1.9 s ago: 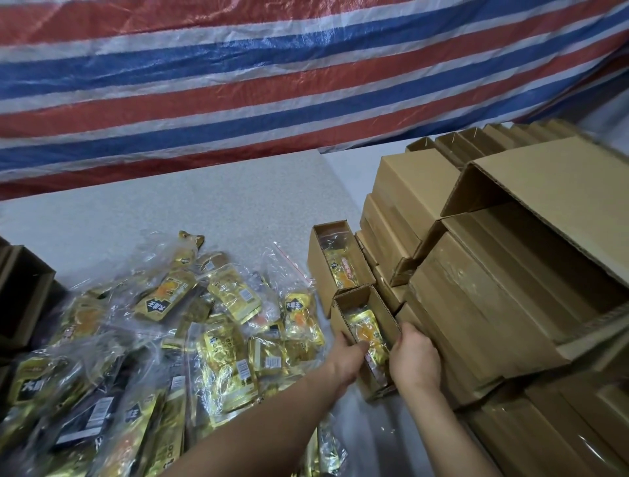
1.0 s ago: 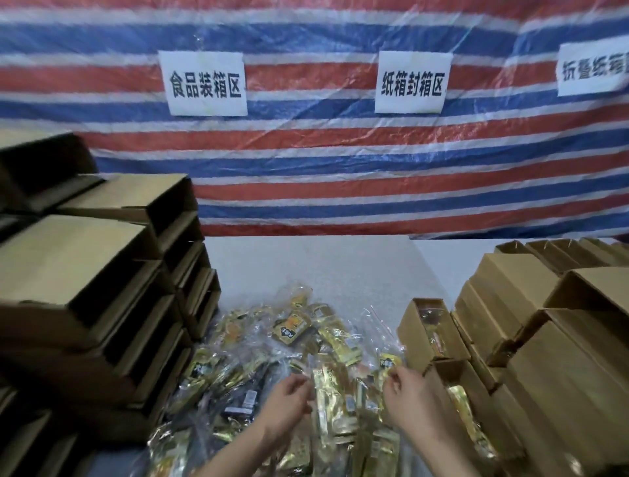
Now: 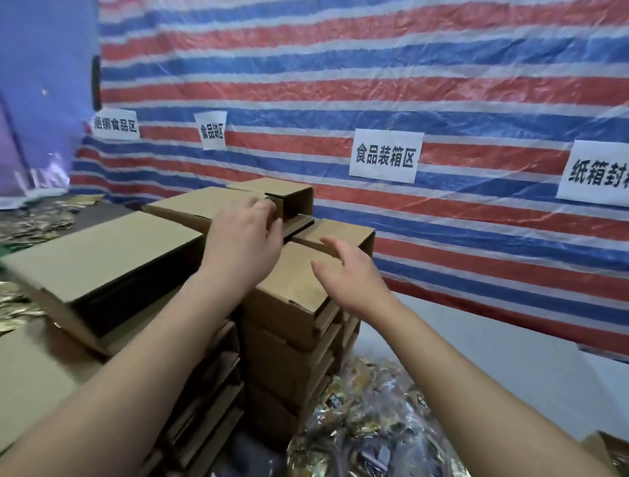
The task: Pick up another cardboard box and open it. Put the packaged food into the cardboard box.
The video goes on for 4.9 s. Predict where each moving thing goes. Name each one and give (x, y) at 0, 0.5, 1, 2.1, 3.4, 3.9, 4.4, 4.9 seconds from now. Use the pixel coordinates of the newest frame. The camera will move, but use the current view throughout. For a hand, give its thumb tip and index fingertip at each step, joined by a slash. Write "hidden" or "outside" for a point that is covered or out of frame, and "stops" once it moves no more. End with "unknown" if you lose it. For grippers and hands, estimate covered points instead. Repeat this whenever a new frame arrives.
open brown cardboard box: (108, 280) (91, 265) (239, 239) outside outside outside outside outside
clear bag of gold snack packets: hidden hidden hidden outside (307, 474) (313, 463) (424, 449) (490, 455)
left hand: (281, 215)/(274, 203) (149, 252)/(149, 233) (217, 164)/(233, 166) outside outside/(295, 463) (334, 443)/(311, 414) (418, 398)/(416, 391) (481, 378)/(468, 405)
right hand: (311, 256)/(318, 233) (207, 247)/(207, 211) (269, 170)/(254, 150) outside outside outside outside (517, 447)/(464, 402)

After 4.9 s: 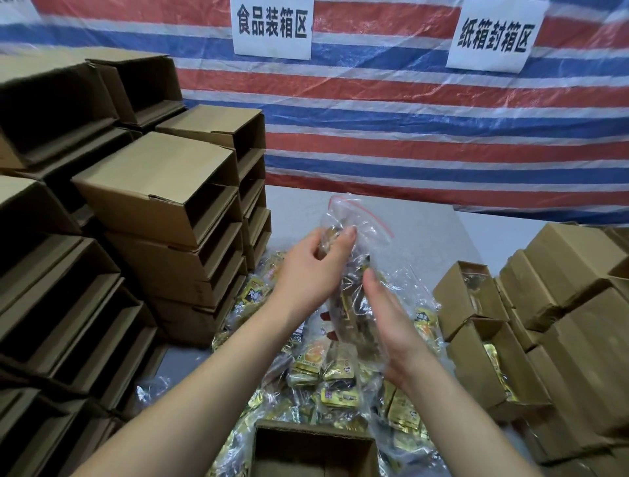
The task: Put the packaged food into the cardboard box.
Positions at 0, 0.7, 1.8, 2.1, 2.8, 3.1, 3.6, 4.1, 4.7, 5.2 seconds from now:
open brown cardboard box: (313, 452) (313, 452) (318, 455) (314, 461) (300, 444) (305, 447) (307, 449) (311, 446) (322, 452) (328, 443)
clear bag of gold snack packets: (356, 285) (382, 274) (287, 442) (274, 449) (280, 439) (279, 441) (281, 448) (315, 463) stops
clear bag of gold snack packets: (311, 356) (311, 356) (311, 356) (311, 356) (311, 356) (311, 356) (311, 356) (311, 356) (321, 335) (319, 333)
left hand: (353, 225)/(347, 255) (372, 205)/(376, 231) (288, 387)/(281, 400) (282, 379)/(276, 403) (276, 381)/(274, 405) (279, 381)/(272, 404) (278, 391)/(276, 410) (284, 390)/(282, 404) (334, 344)/(312, 328) (326, 354)/(307, 334)
right hand: (376, 270)/(345, 254) (369, 265)/(338, 263) (315, 448)/(311, 434) (288, 457)/(287, 438) (293, 460)/(286, 431) (286, 449)/(282, 446) (277, 441)/(297, 459) (312, 388)/(318, 392) (322, 392)/(338, 415) (347, 374)/(354, 406)

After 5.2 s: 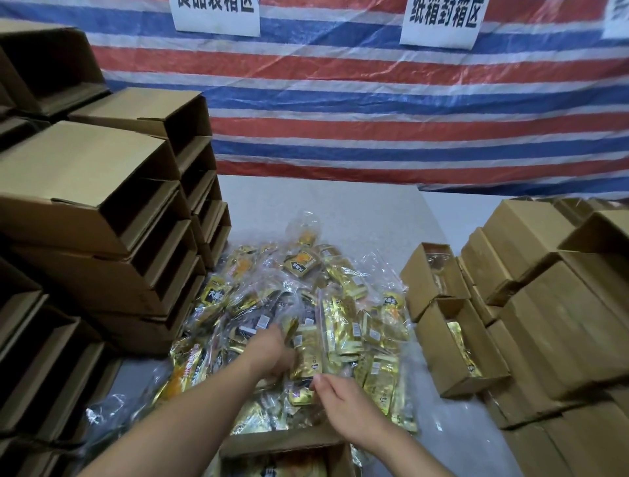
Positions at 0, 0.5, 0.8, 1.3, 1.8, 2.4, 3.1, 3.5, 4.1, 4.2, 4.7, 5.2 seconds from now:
open brown cardboard box: (287, 454) (283, 466) (283, 466) (283, 466) (283, 466) (283, 466) (280, 468) (275, 474) (271, 471) (270, 468) (272, 473) outside
clear bag of gold snack packets: (285, 329) (264, 316) (291, 291) (305, 291) (327, 295) (378, 289) (323, 344) (280, 454) (259, 455) (263, 454) (262, 455) (258, 457)
left hand: (293, 351)/(273, 332) (260, 317)/(266, 298) (274, 298)/(285, 285) (297, 286)/(310, 279) (326, 314)/(309, 275) (288, 359)/(290, 327) (249, 403)/(254, 408) (244, 396)/(251, 416) (240, 392)/(242, 413) (238, 394)/(240, 414) (239, 399)/(241, 429) (242, 406)/(246, 429)
right hand: (310, 373)/(320, 404) (328, 338)/(319, 353) (303, 296)/(307, 306) (303, 275)/(301, 270) (343, 268)/(300, 278) (382, 259)/(340, 257) (313, 358)/(275, 337) (265, 476)/(247, 454) (247, 474)/(248, 450) outside/(245, 448) (276, 470)/(272, 468) (246, 467)/outside

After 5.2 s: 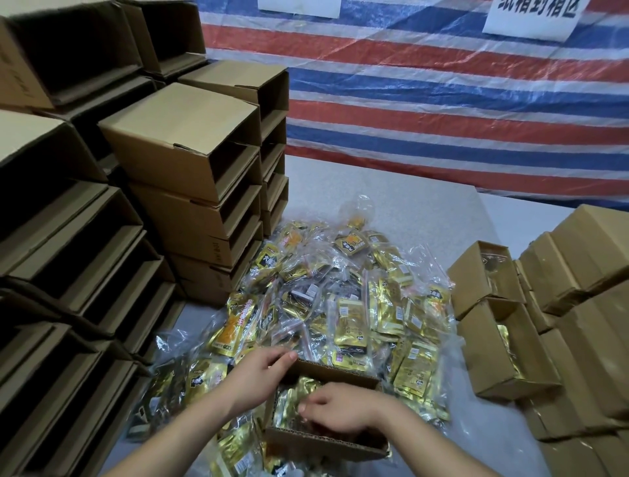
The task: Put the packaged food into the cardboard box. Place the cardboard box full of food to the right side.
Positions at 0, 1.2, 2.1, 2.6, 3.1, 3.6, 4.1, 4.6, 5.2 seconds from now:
open brown cardboard box: (324, 413) (458, 376) (552, 459) (532, 406) (531, 396) (538, 398) (543, 408) (528, 398) (522, 394)
clear bag of gold snack packets: (298, 405) (530, 396) stops
left hand: (296, 353)/(298, 373) (431, 345)/(396, 328) (518, 439)/(525, 465) (508, 393)/(498, 402) (513, 385)/(507, 400) (502, 369)/(492, 379) (423, 314)/(424, 324) (381, 322)/(382, 333) (374, 302)/(380, 314)
right hand: (296, 404)/(306, 422) (468, 342)/(474, 353) (578, 460)/(578, 469) (563, 409)/(560, 413) (565, 396)/(563, 393) (577, 385)/(568, 384) (557, 341)/(550, 347) (498, 391)/(497, 379) (496, 349)/(502, 350)

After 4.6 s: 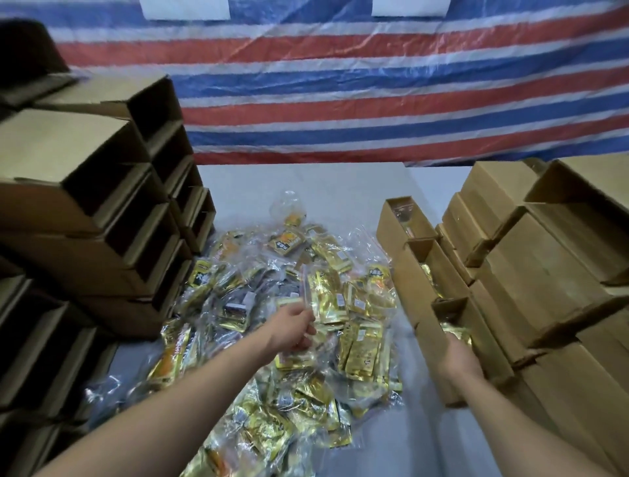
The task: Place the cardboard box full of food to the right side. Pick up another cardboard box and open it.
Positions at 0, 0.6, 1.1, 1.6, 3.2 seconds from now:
open brown cardboard box: hidden outside outside outside (280, 378)
left hand: (308, 314)/(313, 325) (296, 297)/(305, 307) (173, 168)/(193, 179) outside (251, 324)/(248, 334)
right hand: (437, 350)/(436, 339) (425, 312)/(431, 311) (277, 175)/(273, 174) (84, 88)/(92, 49) (298, 332)/(310, 332)

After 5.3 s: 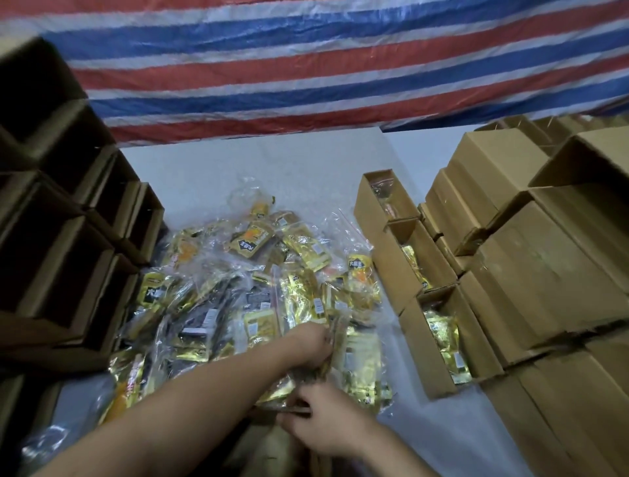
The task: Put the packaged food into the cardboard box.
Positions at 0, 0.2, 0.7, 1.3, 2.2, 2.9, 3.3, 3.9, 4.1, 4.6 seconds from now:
open brown cardboard box: (275, 447) (261, 461) outside outside outside outside outside outside outside outside
clear bag of gold snack packets: (334, 349) (329, 341) (287, 353) (302, 327) (337, 279) (236, 413) (200, 474) (223, 463) (220, 472) outside
left hand: (327, 343)/(319, 353) (325, 331)/(320, 344) (270, 330)/(274, 342) (278, 303)/(268, 290) (212, 319)/(228, 282) (197, 419)/(201, 441) (193, 408)/(199, 432) (196, 409)/(184, 450) (193, 414)/(187, 456) (197, 424)/(187, 462)
right hand: (278, 411)/(290, 409) (278, 412)/(287, 408) (321, 329)/(325, 341) (298, 282)/(287, 279) (335, 238)/(308, 241) (211, 441)/(213, 385) outside/(167, 458) outside/(221, 449) outside/(226, 450) (206, 472)/outside

